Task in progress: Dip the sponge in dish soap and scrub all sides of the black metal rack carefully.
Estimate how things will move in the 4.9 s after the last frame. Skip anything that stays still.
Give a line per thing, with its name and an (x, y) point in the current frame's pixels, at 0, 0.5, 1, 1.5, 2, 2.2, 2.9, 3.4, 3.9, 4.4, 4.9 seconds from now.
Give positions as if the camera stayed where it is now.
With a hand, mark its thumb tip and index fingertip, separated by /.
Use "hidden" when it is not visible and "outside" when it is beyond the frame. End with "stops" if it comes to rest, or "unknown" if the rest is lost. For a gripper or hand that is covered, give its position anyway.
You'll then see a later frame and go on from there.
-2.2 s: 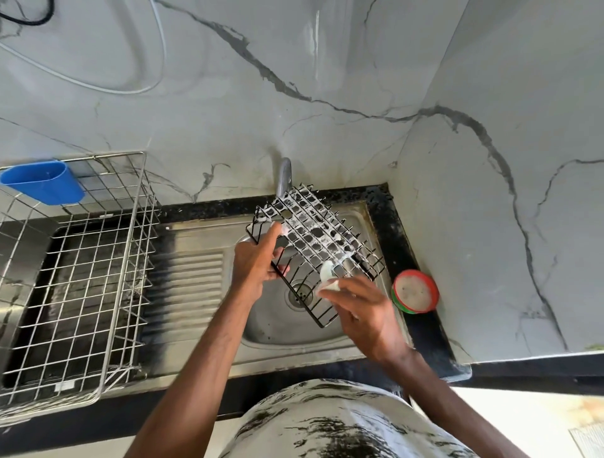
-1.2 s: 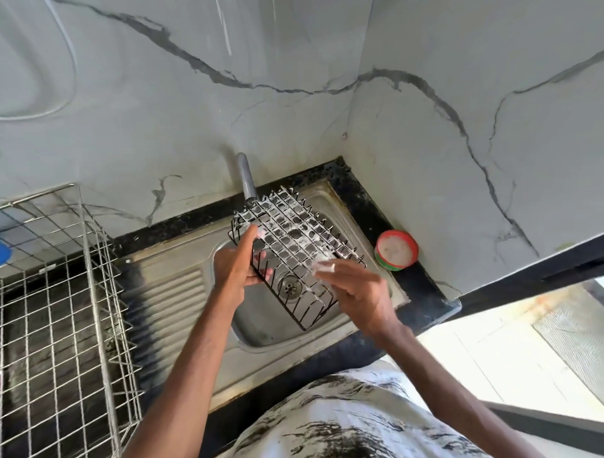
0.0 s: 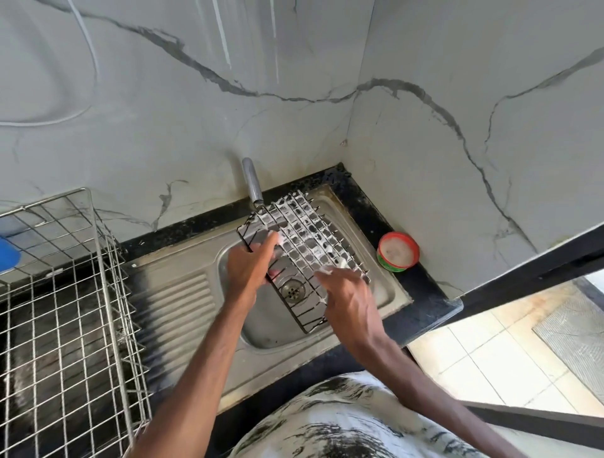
black metal wire rack: (304, 256) (309, 260) (297, 255) (288, 251) (293, 255) (295, 256) (287, 264) (294, 273) (298, 272) (295, 271) (294, 277)
small pale green soapy sponge: (326, 273) (348, 260) (328, 253) (321, 255) (327, 255) (347, 242) (288, 242) (277, 251) (274, 255) (329, 236) (281, 254)
left hand: (276, 235)/(274, 245) (300, 254)/(278, 246) (289, 279)/(260, 243) (265, 278)/(249, 247) (270, 282)/(260, 255) (271, 276)/(264, 260) (276, 270)/(267, 256) (284, 277)/(272, 257) (280, 277)/(274, 258) (273, 273)/(264, 259) (280, 267)/(267, 249)
right hand: (343, 292)/(318, 278) (355, 265)/(351, 244) (335, 254)/(322, 233) (323, 257)/(312, 238) (332, 259)/(317, 238) (343, 243)/(340, 222) (288, 243)/(279, 229) (295, 253)/(268, 245) (290, 265)/(260, 259) (345, 253)/(316, 235) (299, 252)/(273, 244)

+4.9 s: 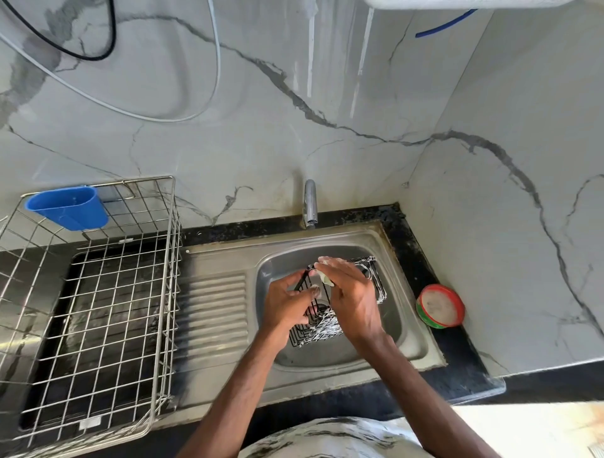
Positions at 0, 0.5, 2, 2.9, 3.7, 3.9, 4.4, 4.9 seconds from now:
black metal wire rack: (330, 302) (321, 295) (326, 297) (321, 301) (324, 301) (331, 312) (323, 296) (315, 289)
small pale green soapy sponge: (325, 277) (358, 284) (371, 279) (341, 280) (324, 292) (333, 273) (300, 267) (310, 262)
left hand: (319, 288)/(311, 268) (305, 277)/(297, 264) (296, 288)/(297, 274) (307, 303)/(305, 304) (297, 300)/(276, 274) (304, 307)/(288, 290) (303, 291)/(273, 292) (299, 286)/(271, 289)
right hand: (343, 279)/(320, 265) (379, 289)/(356, 269) (386, 285)/(371, 261) (345, 291)/(328, 274) (331, 294)/(313, 280) (339, 269)/(329, 256) (307, 278)/(291, 263) (326, 266)/(303, 253)

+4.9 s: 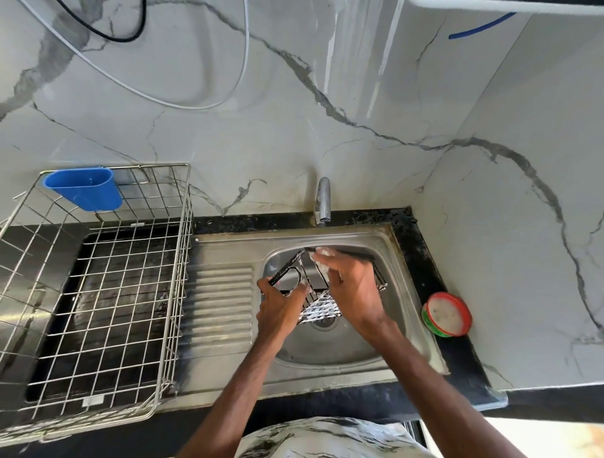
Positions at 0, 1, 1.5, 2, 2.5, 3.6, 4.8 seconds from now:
black metal wire rack: (325, 287) (321, 287) (316, 282) (313, 280) (316, 274) (310, 271) (319, 279)
small pale green soapy sponge: (323, 260) (317, 259) (347, 258) (362, 262) (315, 268) (325, 261) (305, 241)
left hand: (310, 283)/(280, 284) (307, 284)/(280, 282) (289, 286)/(273, 281) (283, 284)/(266, 274) (278, 266)/(268, 271) (276, 275)/(269, 278) (284, 281)/(274, 270)
right hand: (338, 265)/(316, 250) (337, 270)/(315, 249) (364, 263)/(345, 247) (379, 265)/(358, 248) (306, 286)/(278, 270) (346, 273)/(327, 250) (323, 243)/(303, 236)

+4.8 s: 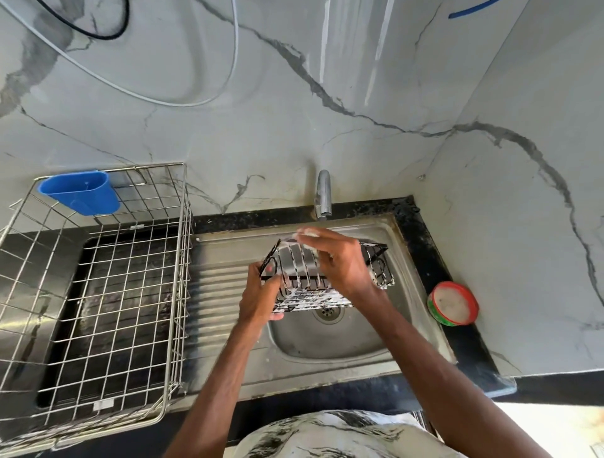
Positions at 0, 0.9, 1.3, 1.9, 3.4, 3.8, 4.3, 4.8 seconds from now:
black metal wire rack: (323, 275) (313, 269) (324, 279) (326, 284) (321, 283) (322, 283) (320, 290) (332, 305)
small pale green soapy sponge: (307, 238) (379, 241) (369, 245) (383, 238) (363, 270) (376, 264) (354, 264) (343, 289)
left hand: (287, 279)/(276, 268) (255, 279)/(268, 270) (290, 287)/(282, 282) (297, 297)/(275, 284) (298, 297)/(268, 287) (298, 302)/(270, 291) (295, 294)/(284, 292) (330, 295)/(304, 278)
right hand: (325, 239)/(304, 232) (386, 245)/(371, 230) (371, 246)/(359, 233) (401, 236)/(384, 220) (380, 280)/(364, 255) (379, 270)/(371, 254) (363, 266)/(342, 251) (348, 281)/(331, 269)

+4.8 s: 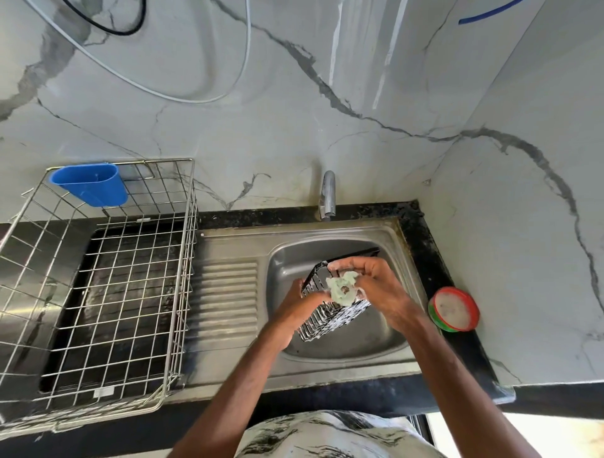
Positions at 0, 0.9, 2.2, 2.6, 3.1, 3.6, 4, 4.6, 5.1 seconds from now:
black metal wire rack: (332, 304) (333, 302) (333, 295) (333, 285) (329, 293) (325, 281) (326, 286) stops
small pale green soapy sponge: (343, 288) (323, 270) (365, 254) (373, 255) (349, 267) (341, 274) (331, 284) (342, 261) (342, 280)
left hand: (331, 294)/(306, 276) (325, 290)/(300, 278) (322, 283)/(305, 274) (314, 280)/(312, 279) (313, 285)/(309, 278) (311, 274)/(299, 271) (315, 277)/(306, 275) (317, 274)/(308, 271) (312, 281)/(311, 278)
right hand: (349, 280)/(332, 268) (338, 270)/(316, 257) (381, 261)/(362, 251) (382, 259)/(369, 238) (365, 267)/(344, 256) (351, 290)/(328, 274) (350, 280)/(328, 271) (357, 289)/(348, 260) (354, 289)/(333, 277)

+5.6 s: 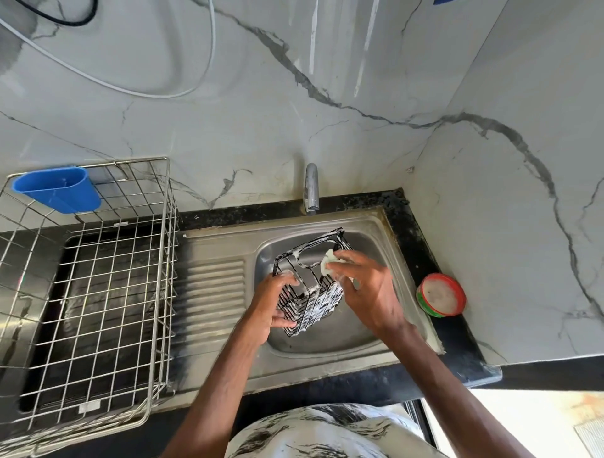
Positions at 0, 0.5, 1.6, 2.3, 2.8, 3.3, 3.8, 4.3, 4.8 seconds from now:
black metal wire rack: (311, 282) (317, 291) (307, 276) (323, 285) (319, 299) (329, 286) (330, 287) (321, 285) (319, 287)
small pale green soapy sponge: (331, 263) (328, 247) (356, 270) (321, 288) (336, 259) (293, 274) (287, 273) (341, 253) (370, 252)
left hand: (300, 281)/(292, 279) (308, 286)/(307, 281) (272, 267)/(288, 272) (302, 293)/(283, 268) (297, 299)/(291, 301) (294, 287)/(291, 290) (293, 282)/(288, 275) (290, 291)/(293, 298) (282, 292)/(284, 294)
right hand: (344, 272)/(330, 263) (351, 256)/(329, 245) (355, 275)/(344, 260) (328, 290)/(311, 277) (337, 257)/(339, 240) (308, 279)/(282, 268) (298, 275)/(275, 268) (357, 261)/(337, 246) (386, 257)/(370, 247)

